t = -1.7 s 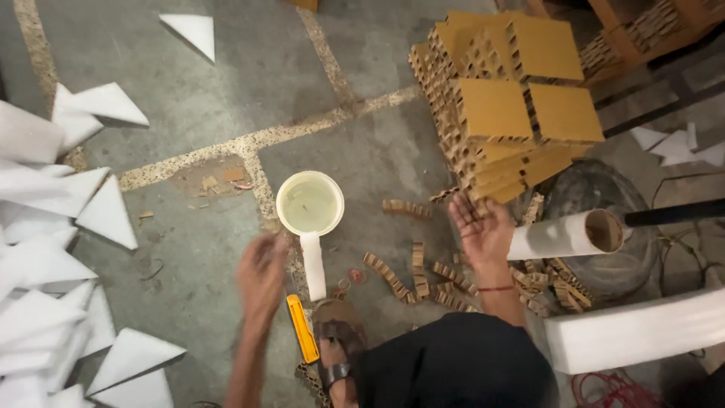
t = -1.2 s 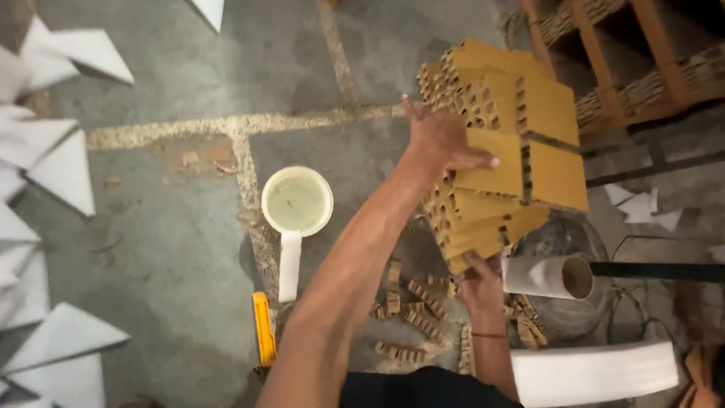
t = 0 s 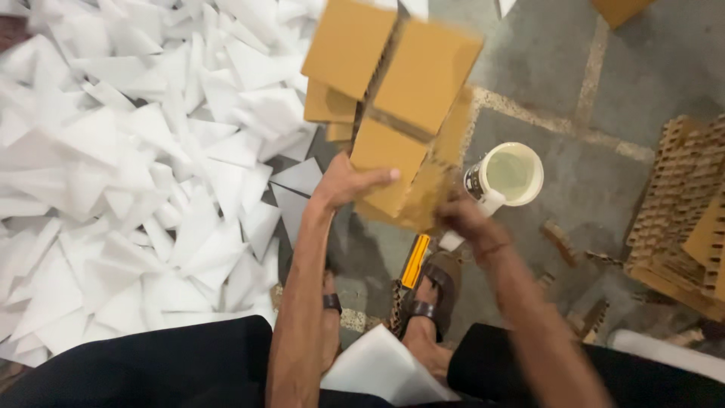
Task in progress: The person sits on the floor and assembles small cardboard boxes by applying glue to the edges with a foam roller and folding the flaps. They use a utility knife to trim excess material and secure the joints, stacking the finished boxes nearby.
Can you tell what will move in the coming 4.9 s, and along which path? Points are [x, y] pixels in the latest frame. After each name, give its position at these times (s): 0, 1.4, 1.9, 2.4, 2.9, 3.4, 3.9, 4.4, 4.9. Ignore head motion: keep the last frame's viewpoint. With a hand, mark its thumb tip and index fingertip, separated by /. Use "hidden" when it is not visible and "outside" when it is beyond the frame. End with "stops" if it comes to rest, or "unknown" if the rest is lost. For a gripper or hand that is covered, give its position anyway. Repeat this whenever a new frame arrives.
stack of L-shaped honeycomb cardboard pieces: [394, 119] [361, 148] [264, 112] [367, 127] [375, 129] [294, 157] [285, 152] [300, 148] [300, 148]
single three-panel cardboard piece: [391, 96] [368, 139] [264, 102] [376, 118] [384, 122] [295, 151] [284, 145] [294, 138] [404, 123]
bunch of white foam triangles: [266, 204] [266, 204] [234, 201] [258, 205] [154, 184] [238, 90] stops
left hand: [388, 175]/[385, 165] [296, 142]/[289, 143] [266, 187]/[250, 174] [329, 221]/[335, 196] [207, 166]/[201, 154] [289, 136]/[261, 119] [260, 137]/[256, 145] [293, 149]/[273, 106] [383, 126]/[374, 86]
right hand: [438, 212]/[428, 181] [388, 179]/[397, 171] [287, 140]/[304, 124] [394, 156]/[392, 154] [403, 165]/[403, 163] [343, 125]/[336, 75] [342, 129]/[349, 135] [398, 181]/[408, 182] [487, 237]/[488, 218]

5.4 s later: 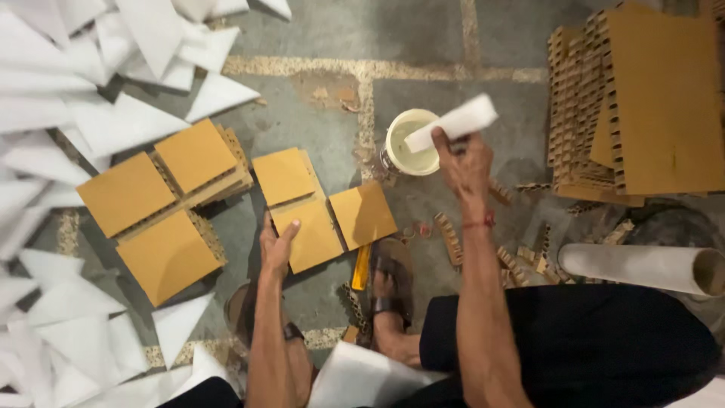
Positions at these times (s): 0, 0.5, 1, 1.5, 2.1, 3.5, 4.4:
single three-panel cardboard piece: [317, 213] [317, 215] [316, 213] [312, 208] [304, 202] [312, 204] [311, 211]
white foam glue applicator strip: [453, 124] [424, 131] [458, 136] [446, 166] [380, 222] [358, 160] [348, 144]
left hand: [297, 223]/[282, 207] [305, 229]/[295, 219] [291, 215]/[281, 201] [288, 210]/[279, 195] [280, 205]/[268, 190] [296, 213]/[278, 193] [287, 205]/[276, 191]
right hand: [432, 132]/[445, 127] [415, 138]/[425, 131] [457, 136]/[454, 142] [455, 160]/[448, 166] [360, 235]/[368, 218] [338, 166]/[342, 161] [325, 151]/[330, 148]

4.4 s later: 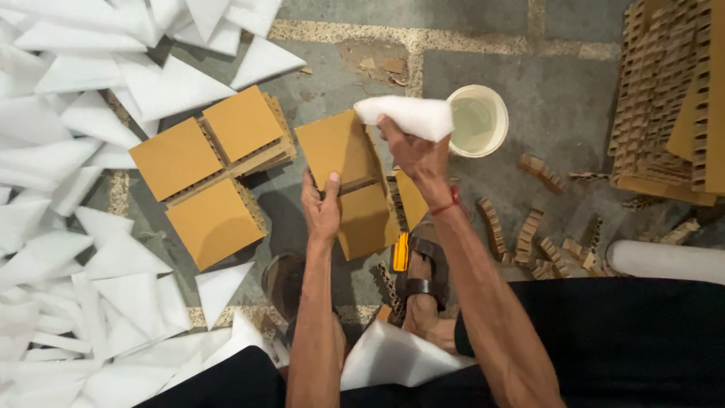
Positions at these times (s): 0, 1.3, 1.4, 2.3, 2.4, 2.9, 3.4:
white foam glue applicator strip: [406, 116] [419, 147] [426, 114] [418, 141] [423, 104] [425, 105] [428, 100]
left hand: [334, 175]/[323, 159] [335, 175]/[329, 160] [336, 175]/[329, 159] [335, 171]/[332, 158] [335, 170]/[332, 156] [339, 165]/[333, 150] [339, 164]/[331, 146]
right hand: [382, 121]/[386, 118] [407, 161]/[408, 150] [405, 130]/[408, 129] [408, 155]/[405, 144] [402, 112]/[402, 110] stops

